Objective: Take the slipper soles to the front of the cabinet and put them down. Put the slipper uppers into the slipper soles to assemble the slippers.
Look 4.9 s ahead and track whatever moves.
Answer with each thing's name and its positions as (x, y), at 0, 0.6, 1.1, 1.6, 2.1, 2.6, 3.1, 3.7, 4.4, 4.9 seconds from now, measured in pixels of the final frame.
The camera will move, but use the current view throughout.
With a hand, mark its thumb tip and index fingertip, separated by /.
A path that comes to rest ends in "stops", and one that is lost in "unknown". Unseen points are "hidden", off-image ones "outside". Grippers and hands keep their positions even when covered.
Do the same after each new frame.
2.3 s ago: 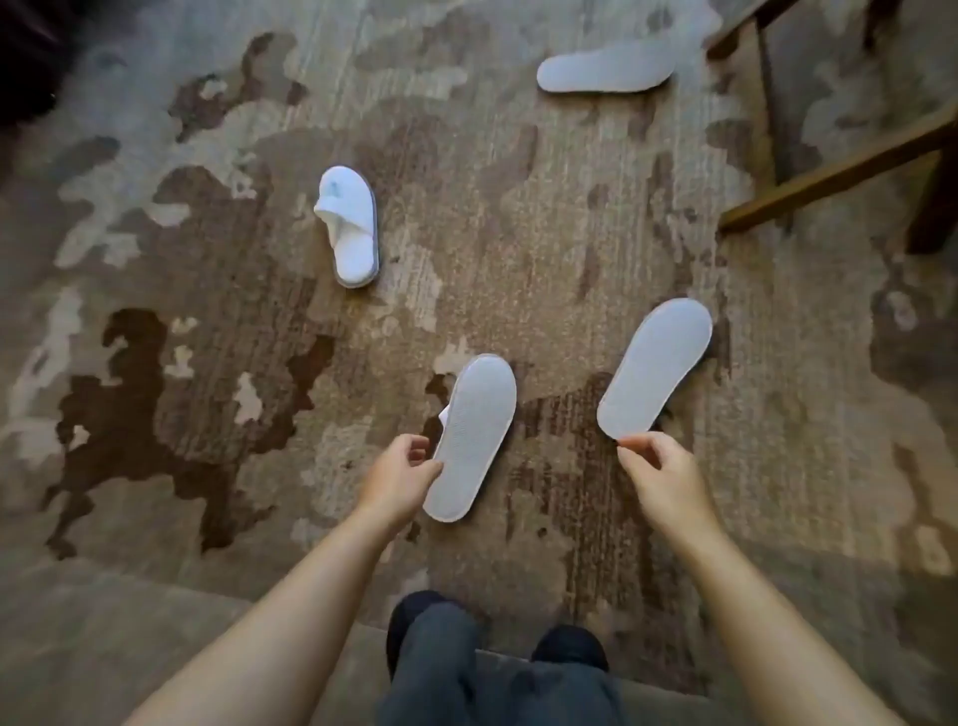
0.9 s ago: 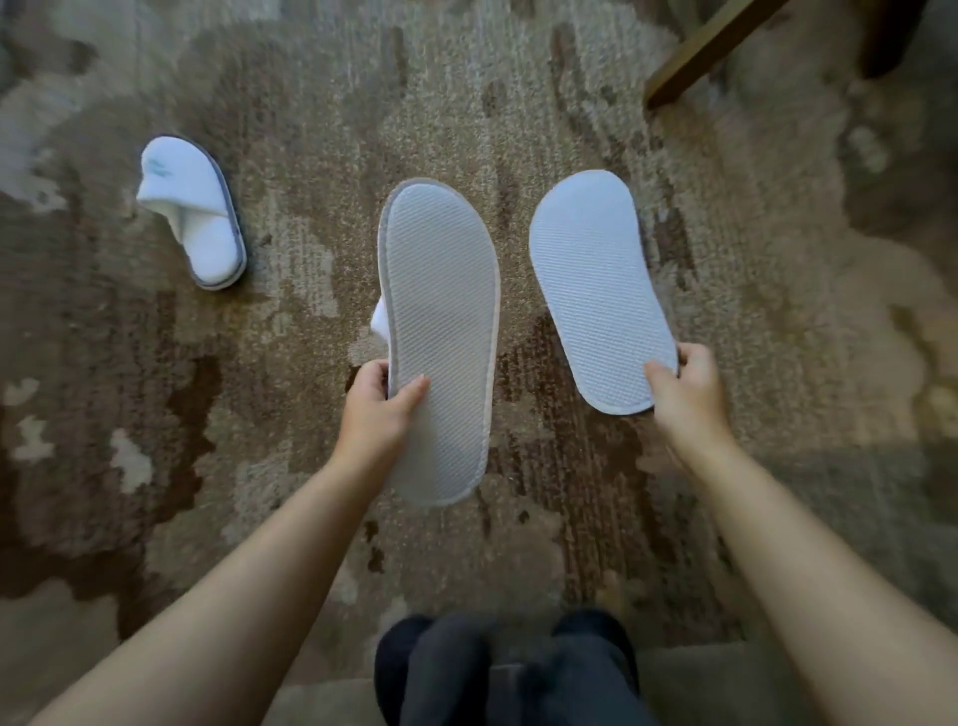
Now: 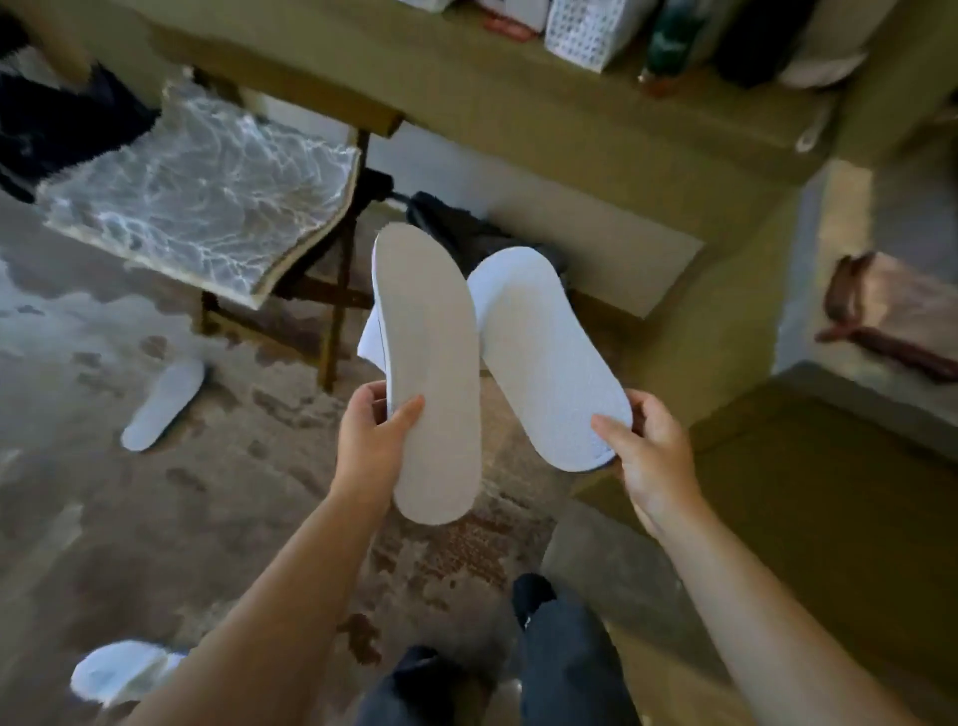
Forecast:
white slipper: (428, 374) outside hidden outside outside outside outside outside outside outside
white slipper: (546, 359) outside hidden hidden outside outside outside stops
left hand: (417, 388)/(406, 381) outside unknown
right hand: (587, 409)/(601, 387) outside unknown

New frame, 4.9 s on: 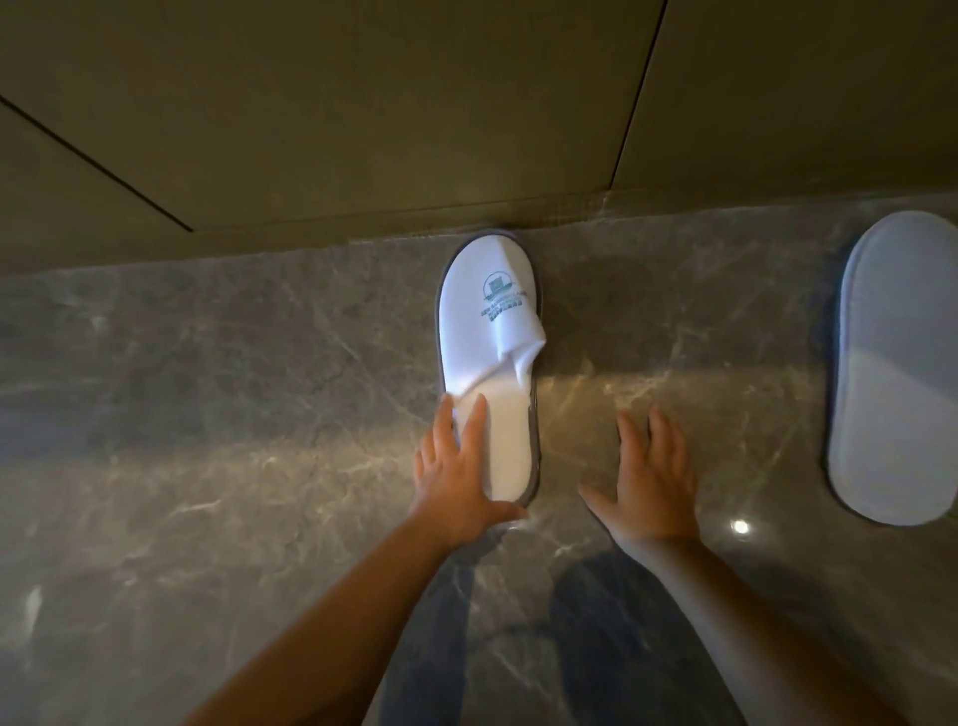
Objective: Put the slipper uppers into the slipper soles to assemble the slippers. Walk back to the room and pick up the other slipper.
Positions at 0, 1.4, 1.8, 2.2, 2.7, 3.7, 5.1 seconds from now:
white slipper: (900, 368) (727, 371) (693, 370) (658, 372) (651, 358) (641, 353) hidden
left hand: (530, 503)/(475, 389) (751, 416)/(687, 351) (673, 431)/(636, 362) (514, 468)/(497, 385) (517, 475)/(506, 395) (511, 459)/(490, 382) unknown
right hand: (573, 479)/(621, 401) (822, 503)/(788, 463) (749, 474)/(760, 452) (666, 456)/(721, 440) (598, 472)/(671, 398) (627, 445)/(673, 380) unknown

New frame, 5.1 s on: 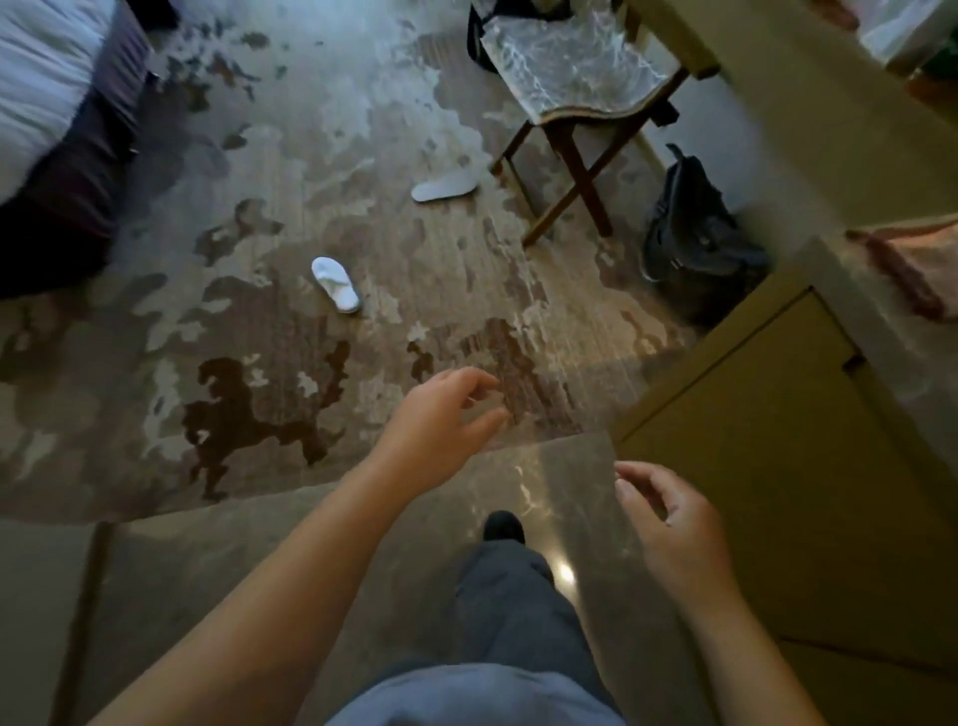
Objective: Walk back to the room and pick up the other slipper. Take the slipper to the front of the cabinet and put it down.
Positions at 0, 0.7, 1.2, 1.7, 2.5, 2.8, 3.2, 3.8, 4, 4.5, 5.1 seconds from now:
white slipper: (335, 284) (335, 284) (335, 284) (335, 284) (340, 281) (340, 232) (381, 179) (390, 188) (379, 165) outside outside
white slipper: (445, 187) (445, 187) (445, 187) (445, 187) (445, 187) (445, 187) (445, 187) (447, 184) (419, 169) outside outside
left hand: (503, 403)/(499, 370) (284, 172)/(279, 172) (295, 66)/(290, 71) (319, 196)/(309, 205) (335, 278)/(327, 285) (338, 232)/(329, 234) (379, 180)/(374, 178) (387, 187)/(383, 187) (377, 167)/(373, 164) (349, 1)/outside outside
right hand: (614, 477)/(603, 457) (360, 83)/(353, 84) (380, 51)/(376, 54) (354, 138)/(355, 145) (363, 242)/(362, 243) (377, 215)/(378, 215) (420, 184)/(425, 175) (424, 187)/(425, 182) (415, 159)/(418, 155) outside outside

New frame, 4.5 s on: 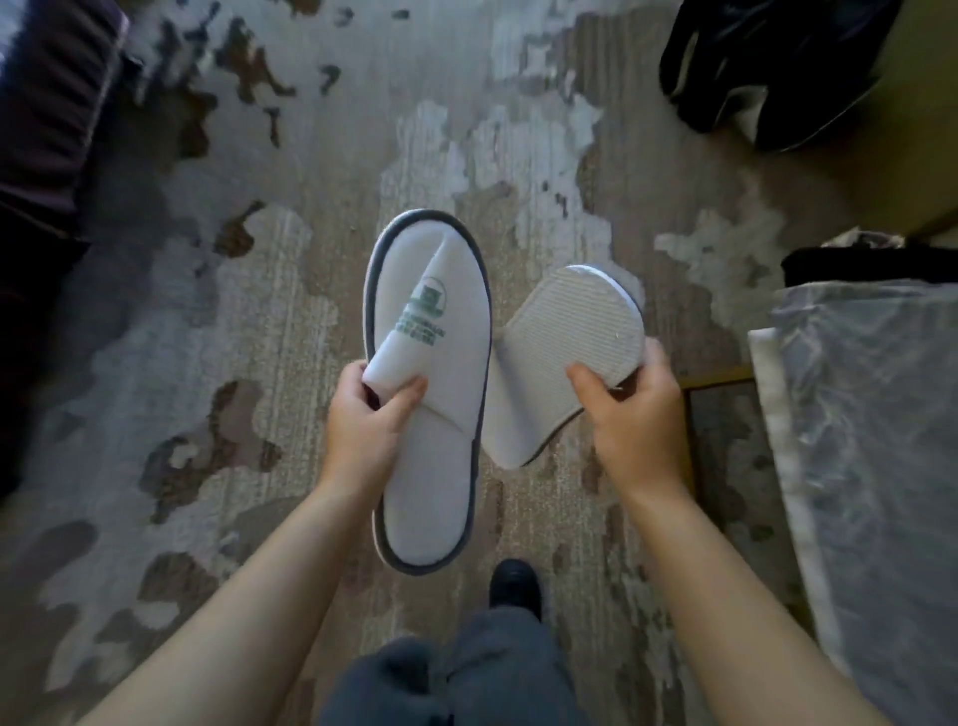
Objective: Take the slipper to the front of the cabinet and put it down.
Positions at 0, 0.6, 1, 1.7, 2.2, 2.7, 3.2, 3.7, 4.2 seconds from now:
white slipper: (428, 391) outside hidden hidden hidden hidden hidden hidden outside
white slipper: (558, 364) outside hidden hidden hidden hidden hidden hidden outside
left hand: (421, 374)/(401, 371) outside unknown

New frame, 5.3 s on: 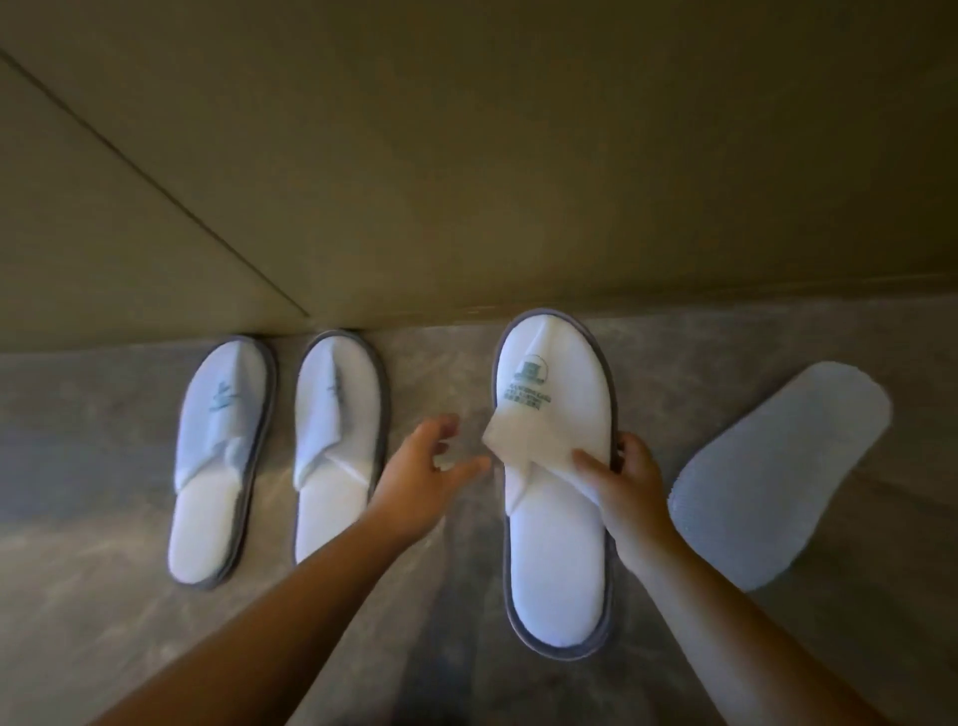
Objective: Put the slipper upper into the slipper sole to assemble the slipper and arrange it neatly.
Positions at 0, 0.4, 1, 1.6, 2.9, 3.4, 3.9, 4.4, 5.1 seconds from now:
white slipper: (554, 479) (524, 464) (627, 437) (685, 439) (692, 439) stops
white slipper: (780, 475) (780, 475) (780, 475) (780, 475) (641, 422) (620, 432) (510, 473) (464, 448) (471, 449)
left hand: (487, 448)/(460, 406) (436, 495)/(421, 439) (522, 507)/(517, 430) (550, 506)/(546, 429) (655, 430)/(629, 417) (593, 468)/(558, 384) (496, 458)/(465, 425) (470, 462)/(411, 398) (498, 541)/(462, 443)
right hand: (564, 449)/(585, 430) (518, 446)/(587, 405) (584, 515)/(641, 444) (671, 487)/(720, 453) (765, 443)/(858, 389) (694, 415)/(724, 387) (559, 417)/(570, 390) (531, 468)/(554, 424) (535, 490)/(549, 434)

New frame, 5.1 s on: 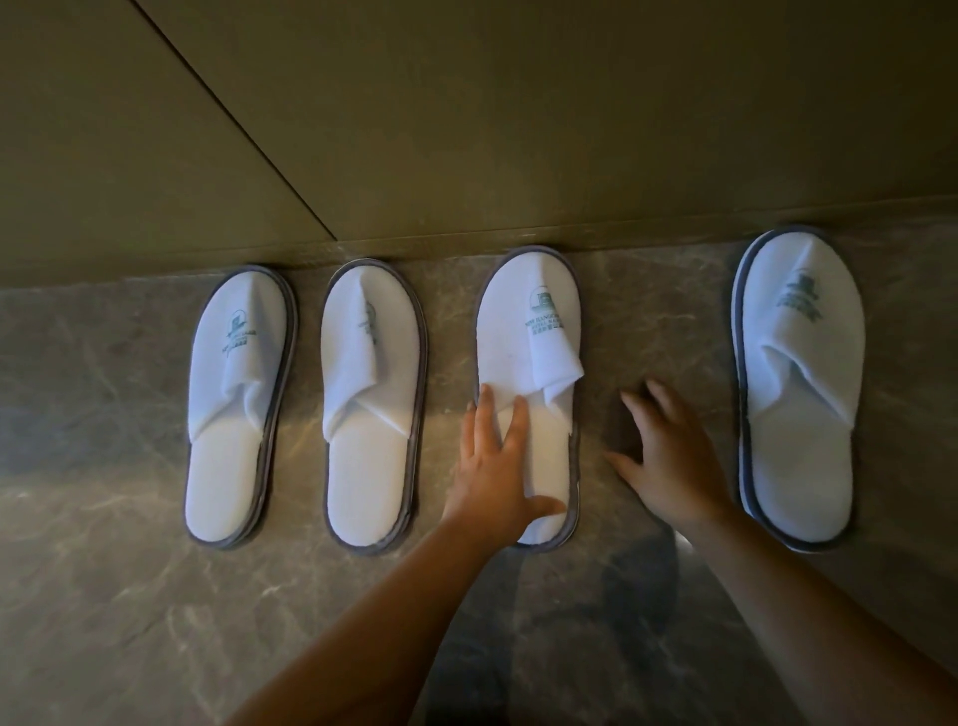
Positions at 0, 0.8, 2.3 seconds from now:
white slipper: (799, 388) (779, 386) (687, 384)
left hand: (561, 498)/(519, 388) (576, 521)/(556, 400) (572, 522)/(567, 419)
right hand: (602, 443)/(618, 380) (713, 474)/(805, 415) (639, 480)/(715, 412)

